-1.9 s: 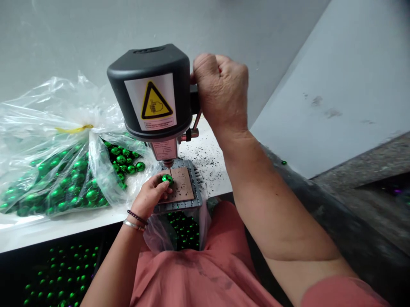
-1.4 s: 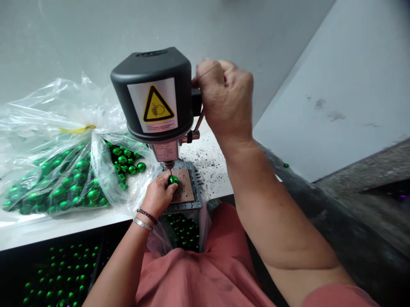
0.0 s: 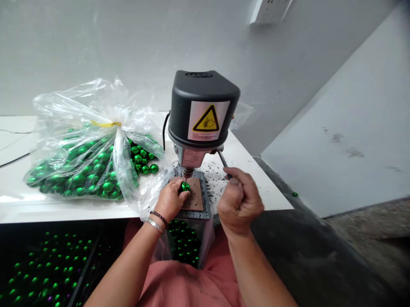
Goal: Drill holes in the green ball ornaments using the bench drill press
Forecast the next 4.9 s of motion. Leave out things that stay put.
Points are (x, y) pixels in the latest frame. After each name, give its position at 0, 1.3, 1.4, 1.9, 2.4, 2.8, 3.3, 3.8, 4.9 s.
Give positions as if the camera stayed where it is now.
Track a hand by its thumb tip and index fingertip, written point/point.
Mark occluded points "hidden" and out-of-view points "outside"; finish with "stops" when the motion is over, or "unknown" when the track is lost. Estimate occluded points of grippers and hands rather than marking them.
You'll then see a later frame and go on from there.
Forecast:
drill press feed lever with red grip: (226, 167) (240, 135) (239, 135) (239, 139) (232, 131) (233, 131) (244, 146) (237, 166) (236, 139)
green ball ornament: (154, 169) (156, 168) (155, 165) (176, 186) (179, 186) (183, 187) (185, 187) (185, 188) (183, 192)
left hand: (187, 192)/(186, 182) (160, 169)/(158, 165) (159, 166)/(158, 164) (179, 189)/(175, 183) (182, 188)/(182, 181) (185, 190)/(185, 180) (187, 192)/(187, 182) (188, 192)/(187, 185) (188, 198)/(186, 193)
right hand: (233, 183)/(224, 169) (259, 106)/(238, 108) (258, 105)/(237, 108) (261, 109)/(240, 115) (248, 83)/(233, 105) (248, 77)/(232, 104) (257, 123)/(238, 133) (241, 170)/(230, 159) (260, 106)/(236, 114)

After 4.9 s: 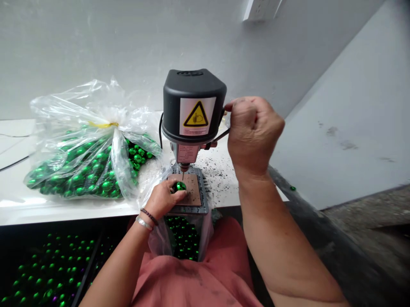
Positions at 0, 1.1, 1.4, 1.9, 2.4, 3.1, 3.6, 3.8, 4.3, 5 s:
drill press feed lever with red grip: (225, 133) (229, 132) (229, 131) (228, 127) (228, 127) (230, 127) (224, 150) (223, 154) (219, 162) (228, 127)
green ball ornament: hidden (175, 186) (173, 179) (179, 181) (180, 185) (182, 184) (182, 184) (183, 184) (182, 185) (187, 214)
left hand: (185, 193)/(184, 189) (173, 187)/(174, 182) (178, 180)/(175, 175) (183, 185)/(181, 178) (182, 188)/(179, 180) (184, 186)/(181, 178) (185, 187)/(182, 180) (185, 187)/(181, 180) (185, 187)/(181, 180) (173, 190)/(172, 180)
right hand: (245, 101)/(225, 110) (244, 95)/(228, 108) (244, 95)/(227, 107) (242, 86)/(224, 102) (242, 87)/(225, 104) (244, 89)/(228, 109) (235, 151)/(223, 151) (232, 161)/(219, 157) (226, 174)/(215, 171) (236, 103)/(223, 113)

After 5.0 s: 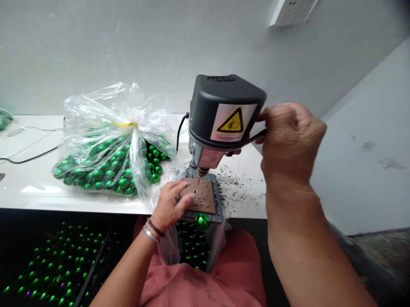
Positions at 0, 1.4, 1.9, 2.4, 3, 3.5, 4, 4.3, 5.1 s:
drill press feed lever with red grip: (259, 135) (261, 137) (252, 133) (254, 147) (257, 165) (250, 167) (251, 166) (260, 139) (262, 140)
green ball ornament: hidden (189, 184) (193, 185) (197, 188) (197, 188) (197, 189) (196, 189) (199, 205) hidden
left hand: (189, 194)/(188, 183) (194, 187)/(193, 181) (197, 190)/(194, 182) (200, 194)/(199, 186) (200, 194)/(198, 190) (200, 194)/(199, 189) (199, 194)/(198, 188) (205, 212)/(200, 205) (192, 191)/(189, 182)
right hand: (274, 109)/(255, 119) (279, 102)/(262, 123) (267, 87)/(259, 109) unknown

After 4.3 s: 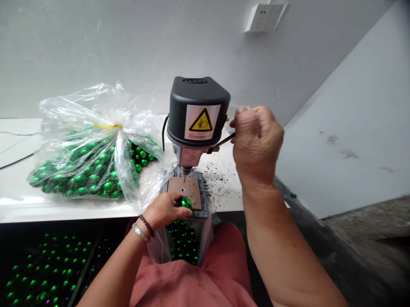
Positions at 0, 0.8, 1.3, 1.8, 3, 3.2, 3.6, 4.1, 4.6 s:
drill press feed lever with red grip: (231, 136) (232, 137) (231, 132) (233, 134) (224, 165) (224, 164) (231, 136) stops
green ball ornament: hidden (174, 187) (183, 188) (184, 187) (183, 187) (185, 186) (186, 207) hidden hidden
left hand: (191, 209)/(187, 203) (179, 189)/(176, 181) (186, 192)/(186, 181) (188, 190)/(186, 182) (188, 192)/(186, 182) (188, 192)/(185, 182) (191, 213)/(191, 200) (141, 162)/(138, 155) (153, 179)/(152, 171)
right hand: (245, 104)/(236, 125) (248, 104)/(238, 126) (243, 91)/(236, 116) (246, 101)/(240, 122) (225, 178)/(227, 176) (229, 174)/(229, 175) (245, 106)/(238, 125) (245, 108)/(239, 125) (246, 113)/(239, 128)

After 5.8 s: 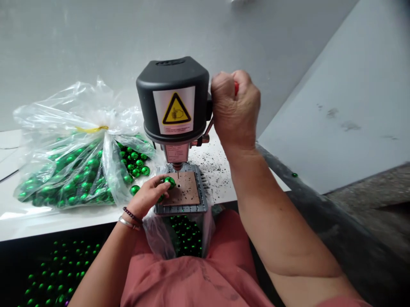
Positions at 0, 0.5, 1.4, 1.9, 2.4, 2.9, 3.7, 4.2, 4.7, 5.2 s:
drill press feed lever with red grip: (212, 122) (212, 123) (219, 151) (216, 158) (219, 145) (217, 133) (219, 134) (220, 134) (221, 149) (218, 159)
green ball ornament: (169, 182) (178, 183) (179, 184) (179, 184) (177, 184) hidden hidden hidden hidden hidden
green ball ornament: hidden hidden hidden hidden hidden (162, 197) (169, 184) (176, 184) stops
left hand: (171, 183)/(172, 178) (179, 186)/(180, 177) (183, 189)/(180, 183) (183, 188)/(180, 184) (181, 188)/(178, 186) (167, 181)/(171, 187) (175, 186)/(173, 181) (181, 188)/(179, 176) unknown
right hand: (216, 72)/(228, 98) (213, 71)/(228, 94) (225, 151)/(227, 160) (221, 166)/(219, 166) (227, 137)/(225, 146) (227, 106)/(229, 124) (230, 108)/(228, 123) (230, 109)/(230, 123) (224, 147)/(225, 153) (219, 167)/(218, 166)

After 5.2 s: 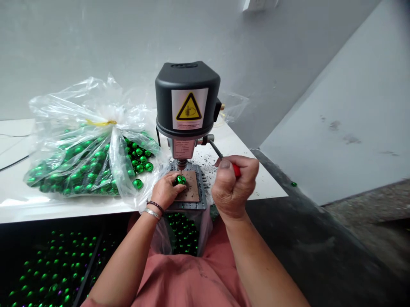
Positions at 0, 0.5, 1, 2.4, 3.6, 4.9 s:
drill press feed lever with red grip: (222, 157) (224, 133) (221, 132) (227, 133) (227, 140) (217, 158)
green ball ornament: hidden hidden hidden (156, 170) (181, 181) (181, 180)
green ball ornament: (138, 183) (138, 183) (138, 183) (149, 181) hidden hidden
right hand: (222, 165)/(221, 164) (232, 116)/(232, 128) (232, 109)/(232, 123) (234, 117)/(231, 127) (228, 139)/(231, 147) (221, 172)/(219, 167)

